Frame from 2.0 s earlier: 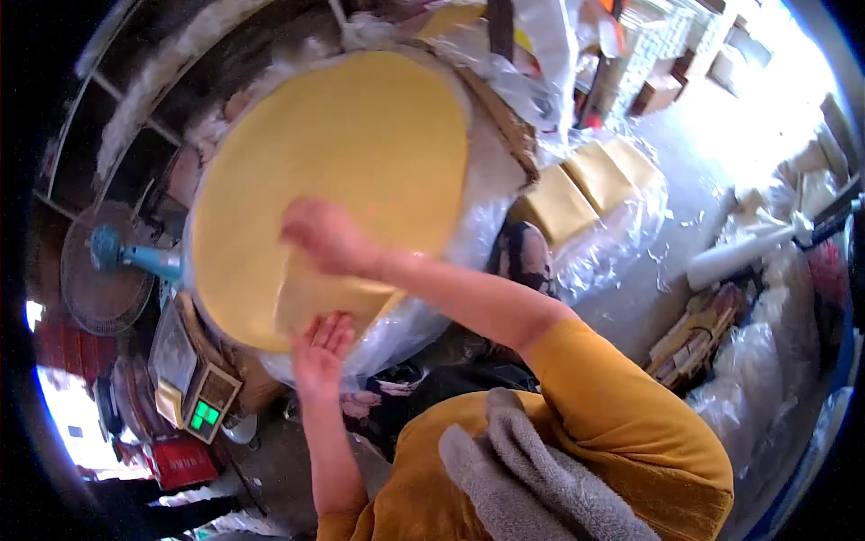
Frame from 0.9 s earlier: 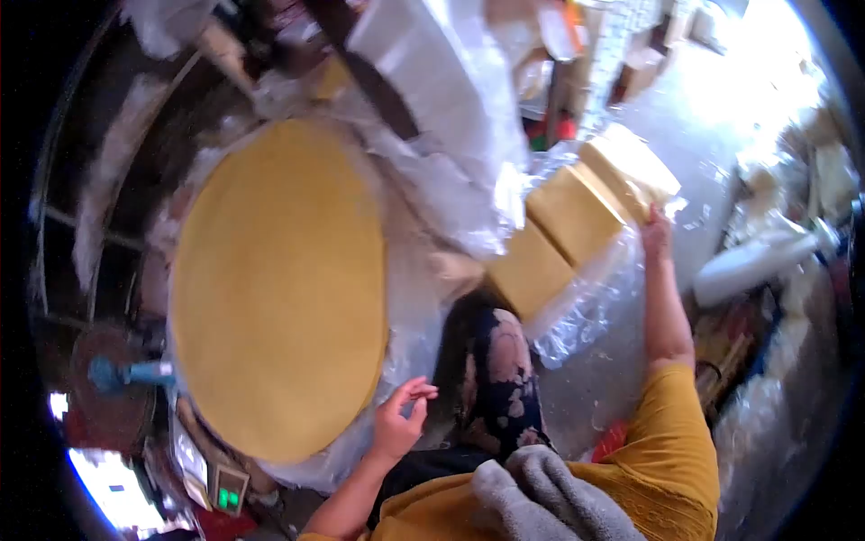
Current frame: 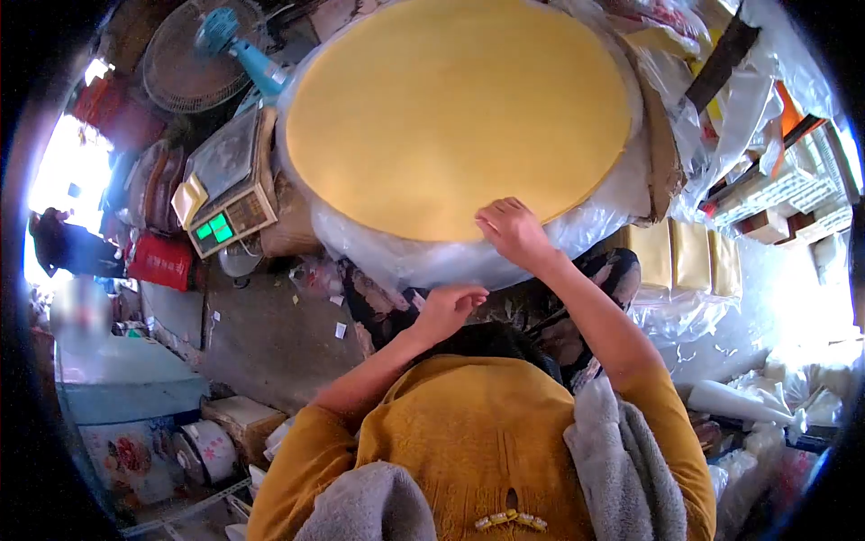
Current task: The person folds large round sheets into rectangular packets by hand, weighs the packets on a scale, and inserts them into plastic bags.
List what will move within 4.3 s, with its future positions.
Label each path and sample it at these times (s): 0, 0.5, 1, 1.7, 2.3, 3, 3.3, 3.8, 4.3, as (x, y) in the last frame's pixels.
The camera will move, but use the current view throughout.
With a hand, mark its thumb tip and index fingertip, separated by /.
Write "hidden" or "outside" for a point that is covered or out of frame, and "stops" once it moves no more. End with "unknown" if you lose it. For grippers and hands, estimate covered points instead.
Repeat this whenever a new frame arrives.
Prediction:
large round yellow sheet: (457, 115) (441, 119) (445, 109) (541, 125) (463, 115) (461, 125) (456, 99) (468, 99) (470, 97)
left hand: (469, 298)/(481, 292) (422, 269)/(430, 262) (477, 202)/(471, 175) (448, 135)/(461, 132) (369, 110)/(350, 101) (337, 135)/(336, 134) (299, 136)/(303, 142) (373, 120)/(362, 103) (366, 122)/(351, 107)
right hand: (487, 228)/(486, 220) (458, 224)/(462, 214) (509, 156)/(511, 139) (586, 226)/(560, 210) (647, 157)/(640, 151) (624, 237)/(615, 231) (655, 212)/(654, 210) (650, 200)/(652, 189) (556, 161)/(551, 141)

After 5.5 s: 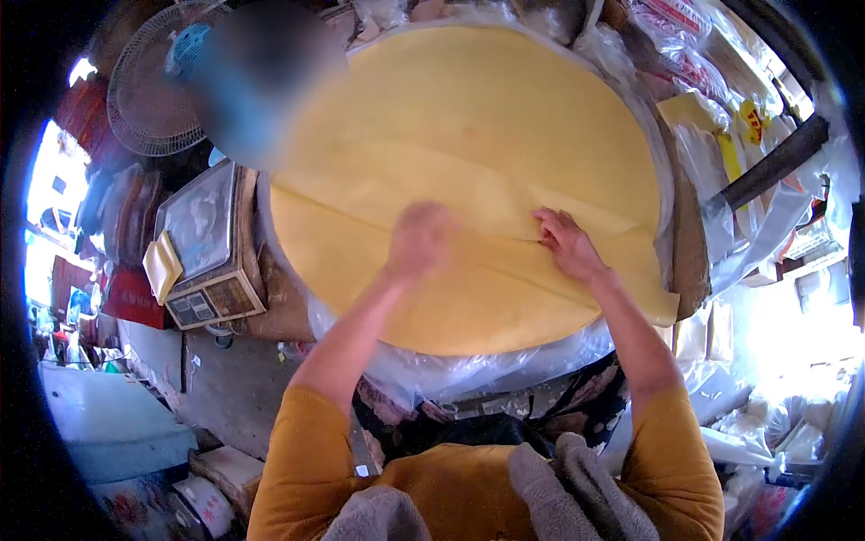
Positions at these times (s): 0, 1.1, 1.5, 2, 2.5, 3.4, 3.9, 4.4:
large round yellow sheet: (476, 216) (506, 235) (502, 228) (523, 229) (509, 229) (500, 203) (497, 227) (500, 247)
left hand: (446, 234)/(449, 206) (449, 260)/(469, 232) (465, 312)/(478, 289) (476, 292)/(468, 272) (492, 312)/(484, 276) (463, 162)/(454, 151) (455, 171)/(454, 168) (482, 286)/(472, 248)
right hand: (549, 245)/(540, 220) (605, 264)/(591, 239) (571, 297)/(549, 282) (575, 284)/(581, 283) (552, 282)/(560, 285) (549, 176)/(559, 169) (549, 173)/(546, 166) (545, 225)/(553, 204)

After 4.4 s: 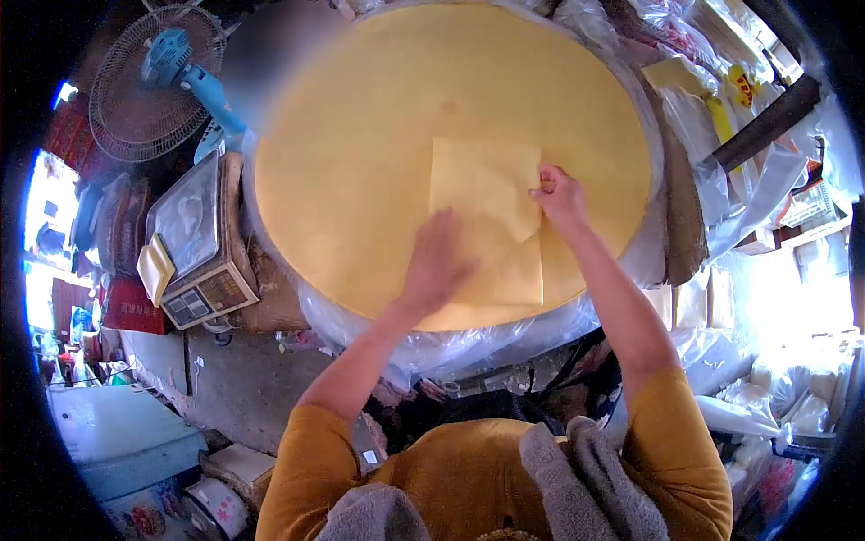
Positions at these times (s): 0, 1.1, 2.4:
large round yellow sheet: (487, 216) (483, 222) (233, 215)
left hand: (470, 258)/(457, 220) (423, 270)/(425, 250) (221, 248)/(207, 224)
right hand: (532, 192)/(539, 171) (538, 246)/(541, 243) (536, 215)/(541, 193)

